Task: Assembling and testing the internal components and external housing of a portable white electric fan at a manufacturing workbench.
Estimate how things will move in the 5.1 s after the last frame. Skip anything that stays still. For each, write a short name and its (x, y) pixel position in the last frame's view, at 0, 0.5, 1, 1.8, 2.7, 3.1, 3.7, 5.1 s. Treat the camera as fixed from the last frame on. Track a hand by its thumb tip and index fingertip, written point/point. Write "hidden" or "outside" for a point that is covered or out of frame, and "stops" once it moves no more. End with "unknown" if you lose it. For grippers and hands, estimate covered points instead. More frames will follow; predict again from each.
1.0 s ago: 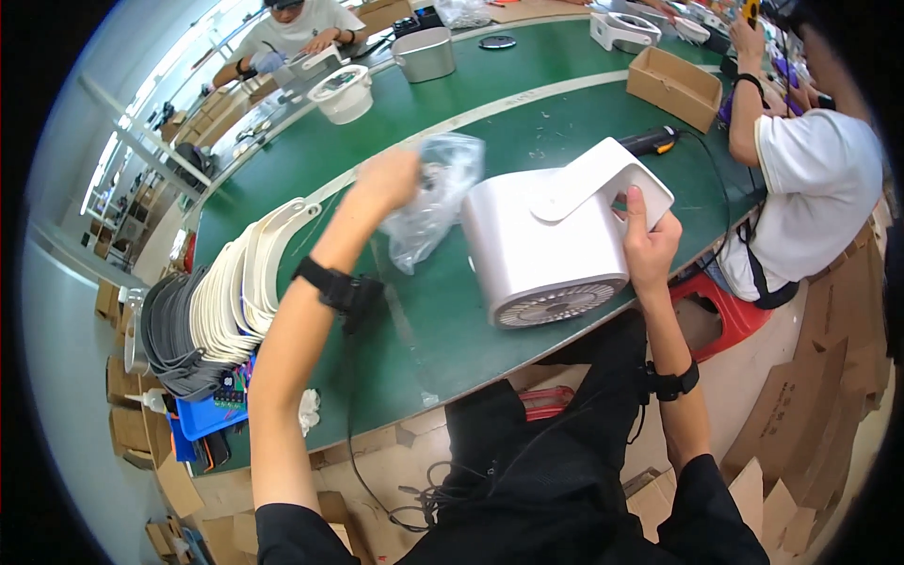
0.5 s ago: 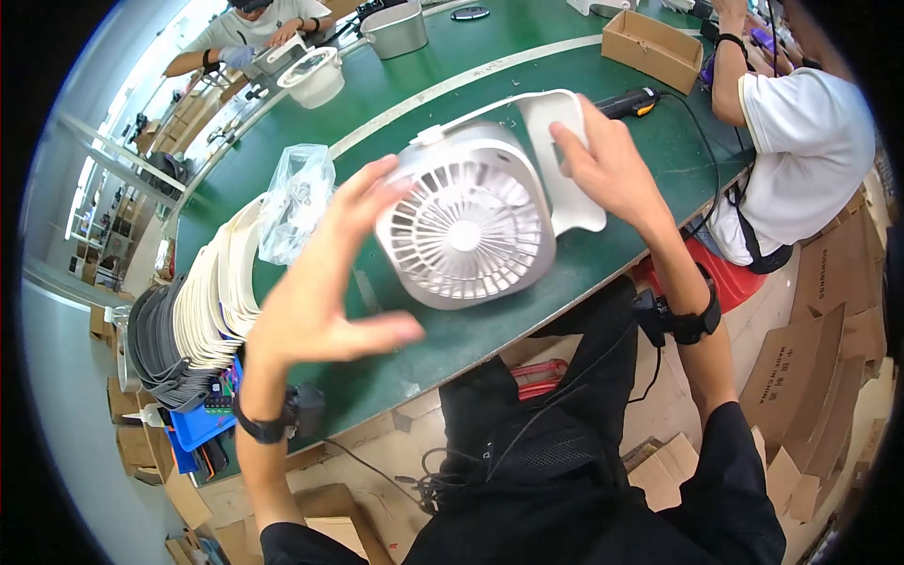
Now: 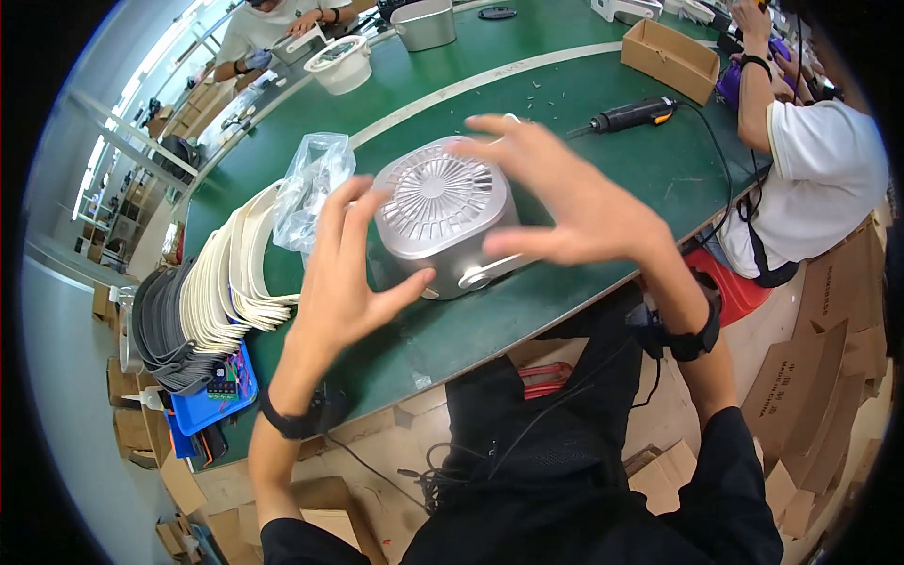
silver-white portable fan with handle: (446, 215) (438, 209) (452, 203) (459, 184) (450, 179) (468, 191) (508, 232) (287, 119)
white fan housing with green circuit board: (339, 65) (339, 65) (339, 65) (339, 65) (339, 65) (339, 65) (339, 65) (426, 26)
left hand: (416, 268)/(389, 206) (433, 288)/(404, 280) (414, 254)/(393, 248) (424, 210)/(393, 204) (327, 202)/(313, 200) (374, 235)/(376, 166) (452, 257)/(479, 141) (416, 39)/(405, 34)
right hand: (495, 217)/(473, 133) (479, 278)/(482, 201) (448, 233)/(436, 243) (534, 152)/(533, 156) (500, 264)/(504, 257) (497, 303)/(503, 280) (546, 184)/(554, 211) (610, 200)/(602, 195)

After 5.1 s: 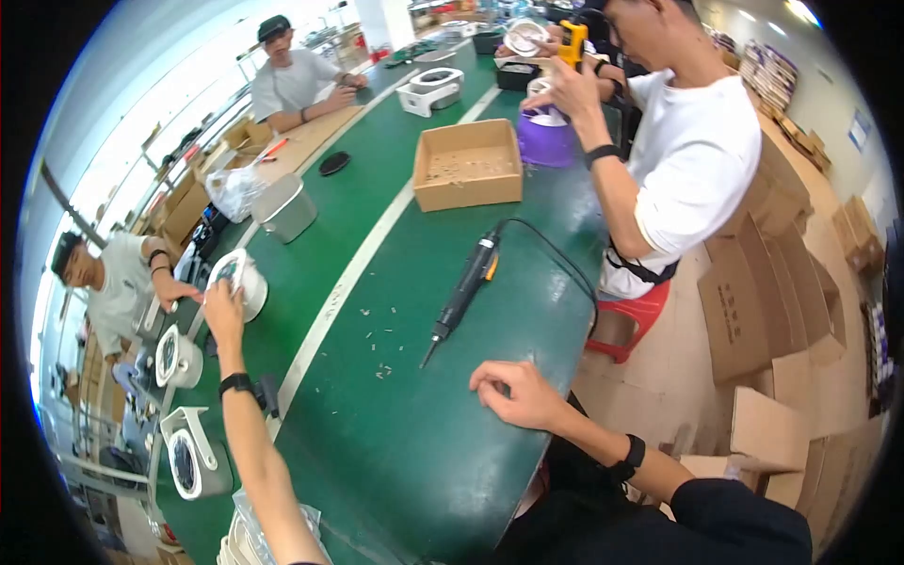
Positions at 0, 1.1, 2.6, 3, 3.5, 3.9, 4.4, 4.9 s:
white fan housing with green circuit board: (237, 285) (394, 533) (350, 467) (354, 464) (357, 465) (356, 466) (342, 470) (347, 462)
black electric screwdriver: (466, 288) (473, 271) hidden hidden hidden hidden (314, 306) (329, 262)
left hand: (237, 288)/(226, 288) outside/(381, 534) (392, 473)/(323, 410) (392, 472)/(324, 420) (393, 468)/(330, 422) (393, 469)/(328, 421) (368, 489)/(322, 421) (372, 486)/(327, 415)
right hand: (486, 387)/(477, 387) (466, 233)/(477, 240) unknown

